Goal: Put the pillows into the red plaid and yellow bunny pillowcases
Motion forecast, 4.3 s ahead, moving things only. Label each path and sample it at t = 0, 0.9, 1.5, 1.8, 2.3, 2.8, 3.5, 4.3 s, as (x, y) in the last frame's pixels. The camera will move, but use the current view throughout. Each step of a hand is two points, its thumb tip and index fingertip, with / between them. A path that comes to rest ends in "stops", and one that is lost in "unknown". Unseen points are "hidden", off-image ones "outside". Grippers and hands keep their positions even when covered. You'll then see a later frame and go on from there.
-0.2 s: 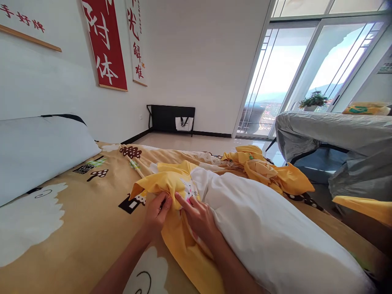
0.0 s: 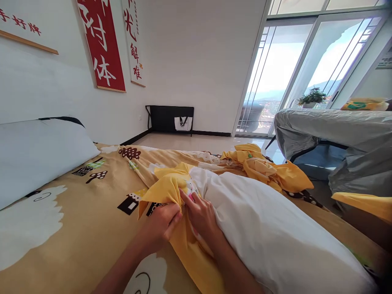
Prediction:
yellow bunny pillowcase: (178, 206) (171, 212) (171, 213) (172, 214) (176, 211) (176, 213) (171, 211) (180, 218)
left hand: (182, 214)/(175, 225) (152, 196)/(153, 206) (151, 200)/(152, 200) (159, 194)/(159, 194) (174, 215)/(166, 218) (160, 207)/(162, 216) (170, 206)/(171, 194) (176, 217)/(177, 206)
right hand: (193, 201)/(179, 189) (186, 217)/(196, 222) (199, 224)/(204, 229) (199, 208)/(195, 210) (183, 210)/(181, 217) (189, 198)/(185, 198) (181, 205)/(181, 213) (195, 201)/(188, 196)

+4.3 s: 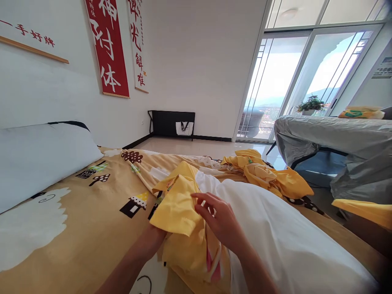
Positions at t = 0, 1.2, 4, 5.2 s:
left hand: (178, 219)/(179, 209) (176, 214)/(181, 212) (158, 206)/(156, 199) (180, 224)/(181, 213)
right hand: (197, 204)/(190, 199) (203, 196)/(199, 196) (187, 234)/(191, 246) (188, 211)/(193, 221)

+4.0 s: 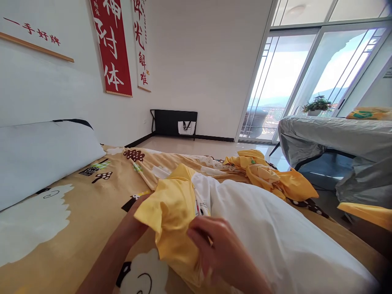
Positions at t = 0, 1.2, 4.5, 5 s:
yellow bunny pillowcase: (176, 220) (181, 224) (166, 226) (140, 258)
left hand: (159, 204)/(158, 197) (180, 223)/(182, 213) (109, 181)/(117, 173) unknown
right hand: (188, 233)/(191, 246) (189, 210)/(194, 221) (219, 210)/(221, 204) (133, 211)/(122, 207)

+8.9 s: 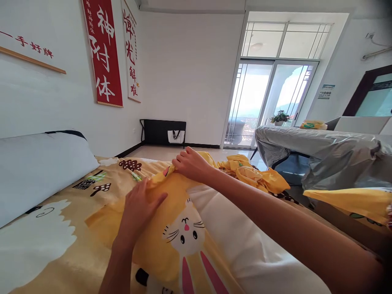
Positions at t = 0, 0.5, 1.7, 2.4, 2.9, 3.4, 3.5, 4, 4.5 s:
yellow bunny pillowcase: (175, 229) (165, 236) (163, 236) (153, 234) (151, 228) (144, 217) (143, 215) (152, 210) (149, 210)
white pillow: (248, 237) (248, 237) (230, 209) (230, 236) (229, 231) (309, 236) (303, 233) (278, 215) (272, 203)
left hand: (161, 190)/(149, 183) (141, 201)/(140, 207) (212, 230)/(210, 236) (199, 225)/(198, 233) (205, 221)/(204, 227) unknown
right hand: (178, 163)/(179, 165) (227, 268)/(209, 246) (215, 249)/(217, 255) (201, 187)/(203, 179) (202, 188)/(205, 188) (240, 239)/(227, 230) (241, 242)/(228, 234) (254, 241)/(245, 228) (195, 201)/(195, 179)

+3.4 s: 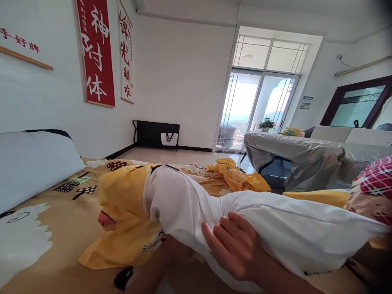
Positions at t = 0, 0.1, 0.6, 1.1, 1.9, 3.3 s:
yellow bunny pillowcase: (127, 219) (127, 218) (129, 210) (131, 211) (148, 208) (170, 203)
white pillow: (245, 225) (247, 224) (240, 212) (237, 203) hidden (245, 208)
right hand: (212, 235)/(202, 228) (215, 239)/(204, 232) (230, 238)/(222, 227) (178, 202)/(179, 180) unknown

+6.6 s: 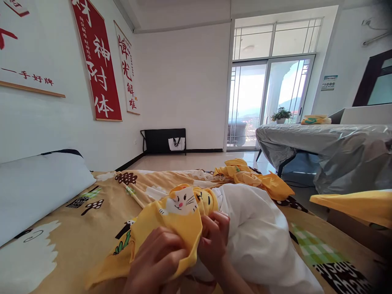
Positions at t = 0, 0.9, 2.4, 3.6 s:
yellow bunny pillowcase: (170, 225) (166, 229) (165, 232) (168, 224)
left hand: (181, 261)/(191, 263) (166, 231)/(172, 217) (170, 229)/(169, 230) (170, 235)/(167, 241)
right hand: (200, 220)/(196, 221) (180, 227)/(175, 233) (179, 231)/(181, 241) (175, 231)/(172, 237)

